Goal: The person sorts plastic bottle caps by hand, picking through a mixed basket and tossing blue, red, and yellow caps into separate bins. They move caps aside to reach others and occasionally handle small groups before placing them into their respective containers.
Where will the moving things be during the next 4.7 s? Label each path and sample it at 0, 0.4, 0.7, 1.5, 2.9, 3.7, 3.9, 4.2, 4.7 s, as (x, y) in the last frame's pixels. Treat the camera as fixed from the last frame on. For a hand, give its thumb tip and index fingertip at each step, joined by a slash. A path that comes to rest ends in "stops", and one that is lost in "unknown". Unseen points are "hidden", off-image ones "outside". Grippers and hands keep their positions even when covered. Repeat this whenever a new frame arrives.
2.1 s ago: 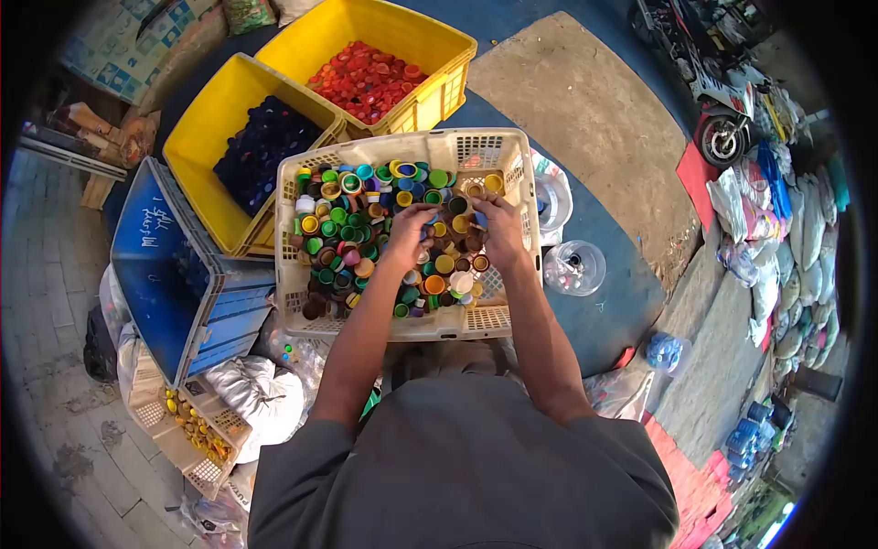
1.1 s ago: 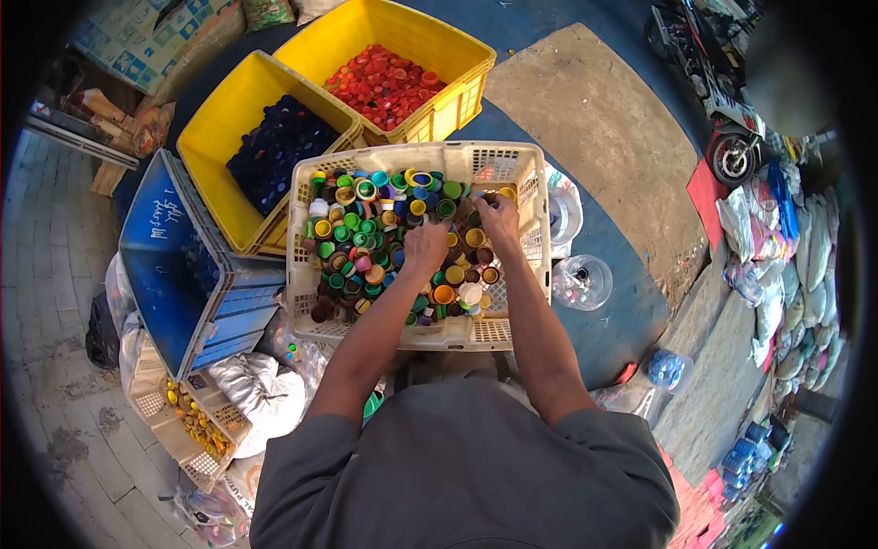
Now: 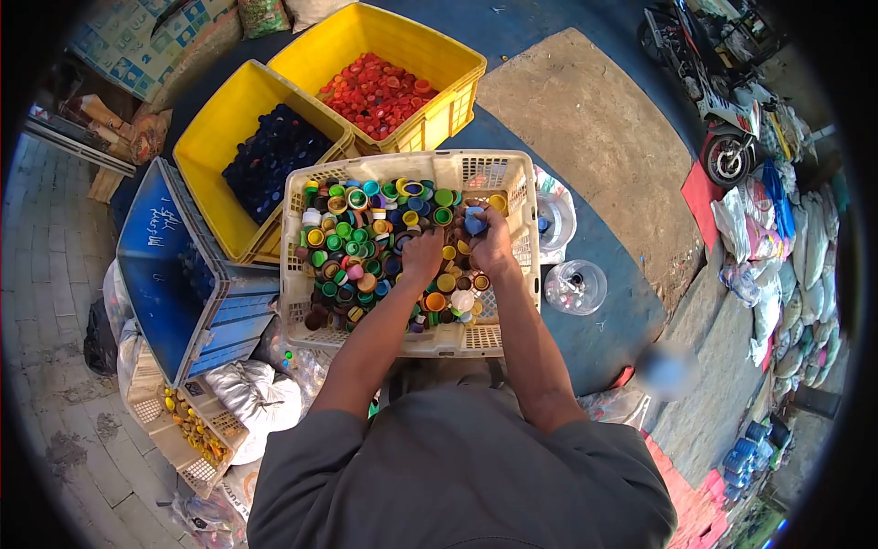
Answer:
handful of light blue caps: (475, 222) (474, 223) (426, 233) hidden hidden hidden hidden hidden hidden
handful of light blue caps: hidden (433, 232) (369, 255) hidden hidden hidden hidden hidden hidden
large white cap: (462, 299) (462, 299) (462, 299) hidden hidden (500, 242) (570, 239) hidden hidden
left hand: (434, 243)/(435, 234) (425, 227)/(427, 231) (351, 244)/(365, 237) (152, 346)/(181, 316) (450, 323)/(451, 306) (501, 302)/(485, 250) (508, 297)/(508, 267) (489, 288)/(487, 286) (474, 320)/(458, 312)
right hand: (478, 212)/(470, 203) (480, 214)/(470, 204) (433, 232)/(421, 212) (195, 258)/(191, 245) (472, 294)/(468, 282) (494, 253)/(505, 232) (571, 245)/(578, 232) (579, 254)/(575, 256) (596, 241)/(596, 238)

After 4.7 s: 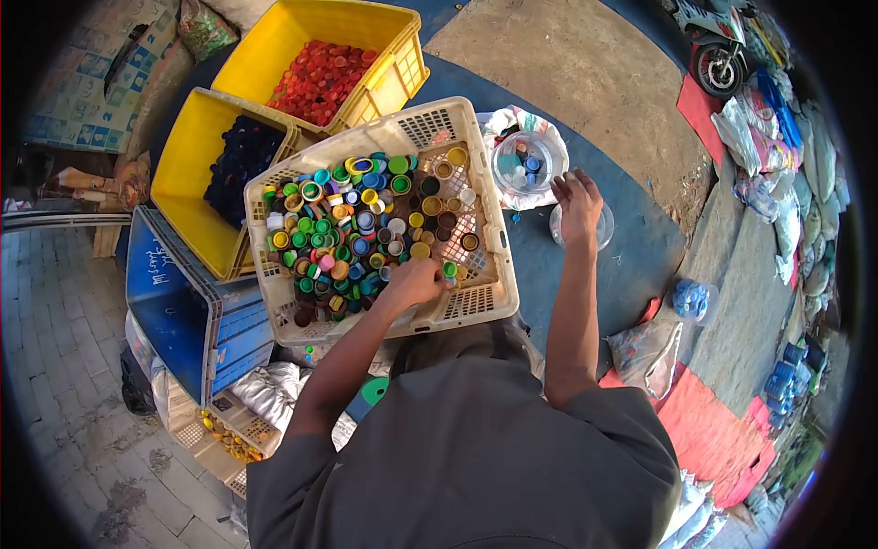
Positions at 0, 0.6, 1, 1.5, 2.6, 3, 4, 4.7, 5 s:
handful of blue caps: hidden hidden (344, 273) hidden hidden hidden (372, 224) (355, 245) (356, 246)
left hand: (452, 286)/(436, 281) (454, 286)/(446, 269) (348, 274)/(349, 262) (331, 271)/(338, 272) (350, 260)/(358, 262) (359, 255)/(364, 261) (365, 205)/(377, 207) (347, 227)/(357, 229) (347, 228)/(356, 229)
right hand: (571, 175)/(573, 171) (548, 198)/(553, 189) (444, 212)/(450, 192) (418, 262)/(410, 257) (374, 189)/(365, 180) (380, 186)/(372, 179) (380, 207)/(381, 195) (432, 155)/(441, 148) (420, 170)/(419, 153)

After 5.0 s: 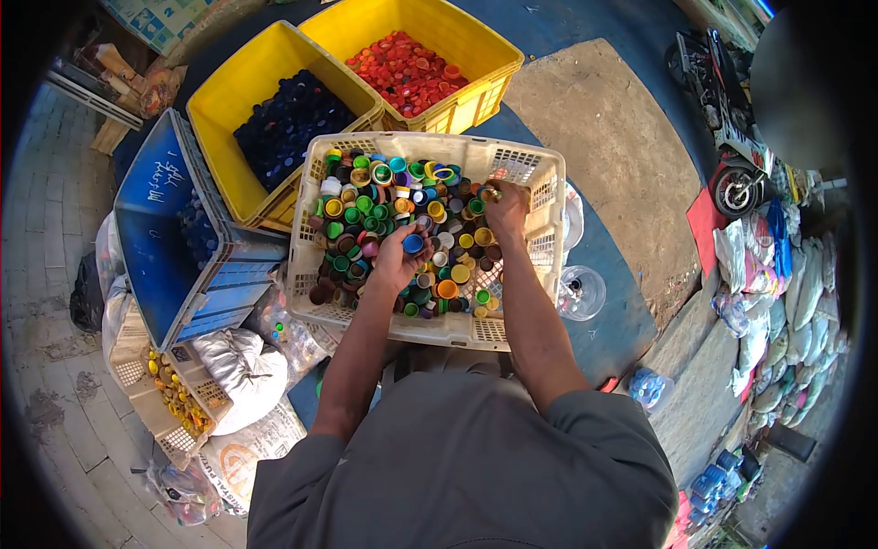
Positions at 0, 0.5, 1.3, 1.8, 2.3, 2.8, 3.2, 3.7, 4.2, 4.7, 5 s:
handful of blue caps: (413, 244) (429, 244) (444, 232) hidden hidden hidden hidden (409, 228) (401, 263) (414, 270) (412, 269)
left hand: (411, 224)/(420, 229) (436, 223)/(440, 223) (465, 228)/(462, 220) (479, 259)/(475, 262) (442, 230)/(442, 230) (457, 215)/(458, 199) (468, 212)/(456, 187) (406, 206)/(421, 204) (398, 233)/(408, 242) (413, 240)/(422, 246) (412, 242)/(419, 247)
right hand: (490, 198)/(494, 183) (492, 195)/(485, 190) (475, 213)/(468, 218) (499, 183)/(500, 183) (490, 198)/(485, 191) (495, 201)/(496, 199) (514, 192)/(503, 195) (457, 194)/(467, 181) (439, 187)/(456, 178) (434, 183)/(448, 177) (434, 185)/(446, 176)

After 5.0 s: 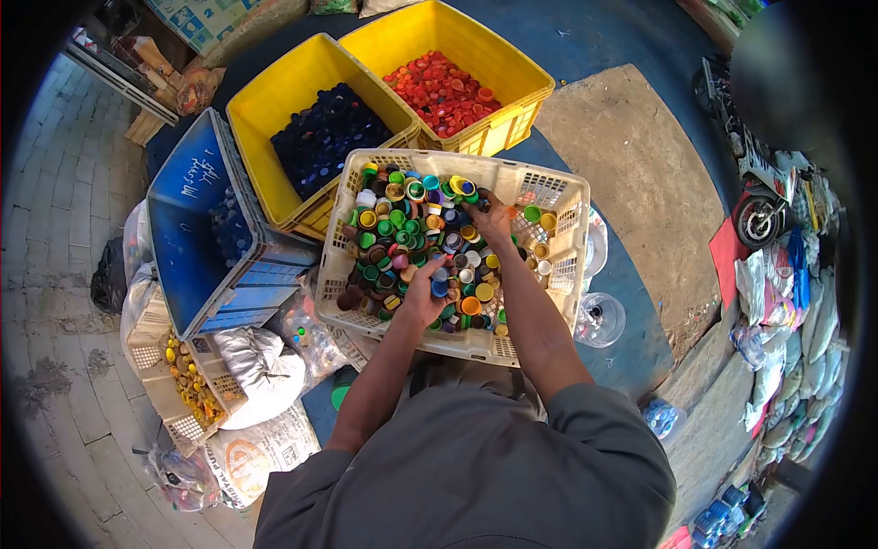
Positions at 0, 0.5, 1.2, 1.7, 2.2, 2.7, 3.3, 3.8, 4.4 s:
handful of blue caps: (439, 283) (441, 254) (334, 280) hidden hidden hidden hidden hidden hidden
handful of blue caps: hidden (487, 231) (351, 267) hidden hidden hidden hidden hidden hidden
left hand: (441, 257)/(448, 262) (434, 227)/(451, 231) (302, 277)/(313, 261) (218, 276)/(248, 251) (502, 256)/(499, 241) (506, 257)/(502, 237) (461, 232)/(460, 238) (496, 245)/(497, 229) (482, 232)/(476, 234)
right hand: (464, 205)/(477, 197) (477, 234)/(481, 227) (350, 234)/(337, 241) (306, 242)/(302, 226) (593, 250)/(597, 236) (537, 252)/(538, 239) (529, 241)/(528, 237) (543, 224)/(538, 224) (502, 231)/(505, 212)

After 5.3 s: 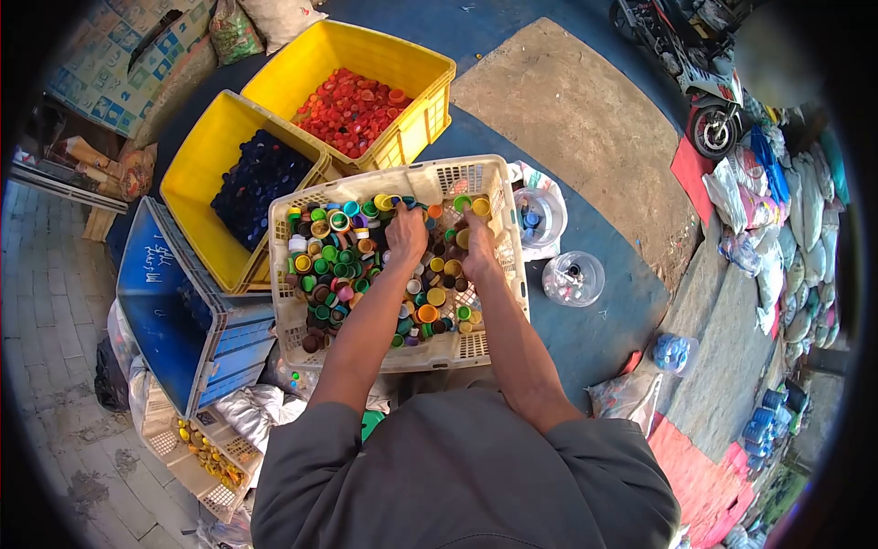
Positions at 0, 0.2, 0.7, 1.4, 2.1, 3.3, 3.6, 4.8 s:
handful of gold caps: hidden hidden (368, 281) (361, 299) (286, 454) hidden hidden hidden
handful of gold caps: (464, 237) (454, 223) (441, 229) (417, 239) (277, 439) hidden hidden hidden
left hand: (417, 226)/(416, 214) (420, 226)/(417, 215) (356, 268)/(369, 256) (339, 295)/(348, 281) (278, 466)/(272, 453) (251, 440)/(260, 436) (363, 308)/(369, 307) (434, 227)/(430, 224)
right hand: (466, 208)/(460, 221) (443, 223)/(452, 214) (426, 219)/(418, 212) (401, 225)/(397, 222) (275, 433)/(262, 430) (302, 430)/(282, 414) (401, 368)/(384, 345) (461, 275)/(465, 270)

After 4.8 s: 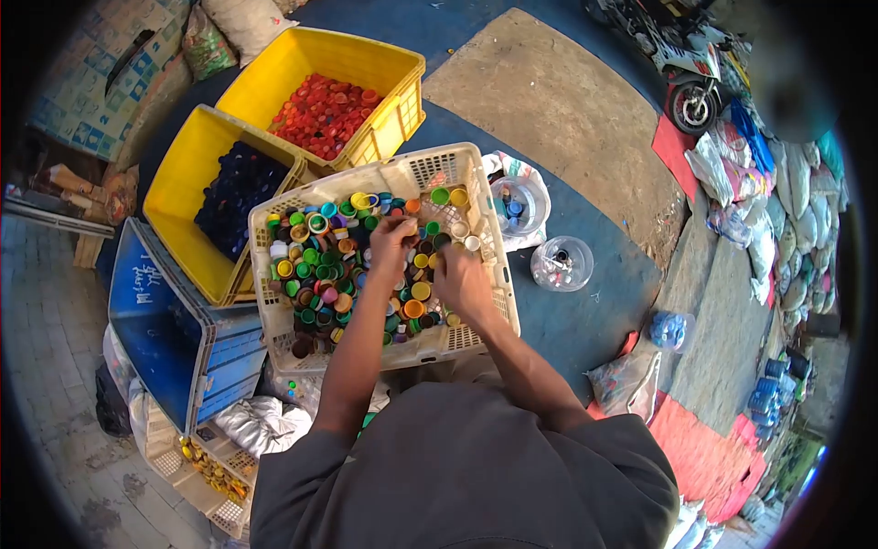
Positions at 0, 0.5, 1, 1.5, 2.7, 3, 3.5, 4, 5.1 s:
handful of gold caps: (409, 240) hidden hidden hidden hidden (382, 268) (371, 287) (362, 280) (240, 504)
handful of gold caps: hidden hidden (426, 212) (446, 240) (445, 250) (419, 261) (414, 260) (409, 259) (236, 485)
left hand: (411, 220)/(407, 217) (379, 252)/(378, 257) (426, 303)/(416, 278) (418, 282)/(406, 265) (419, 277)/(410, 266) (388, 257)/(387, 255) (375, 269)/(379, 269) (350, 268)/(364, 259) (241, 529)/(222, 508)
right hand: (441, 266)/(445, 260) (443, 197)/(448, 190) (433, 207)/(432, 193) (436, 238)/(437, 240) (439, 230)/(439, 231) (414, 273)/(419, 262) (428, 274)/(427, 275) (401, 265)/(411, 257) (213, 473)/(223, 483)

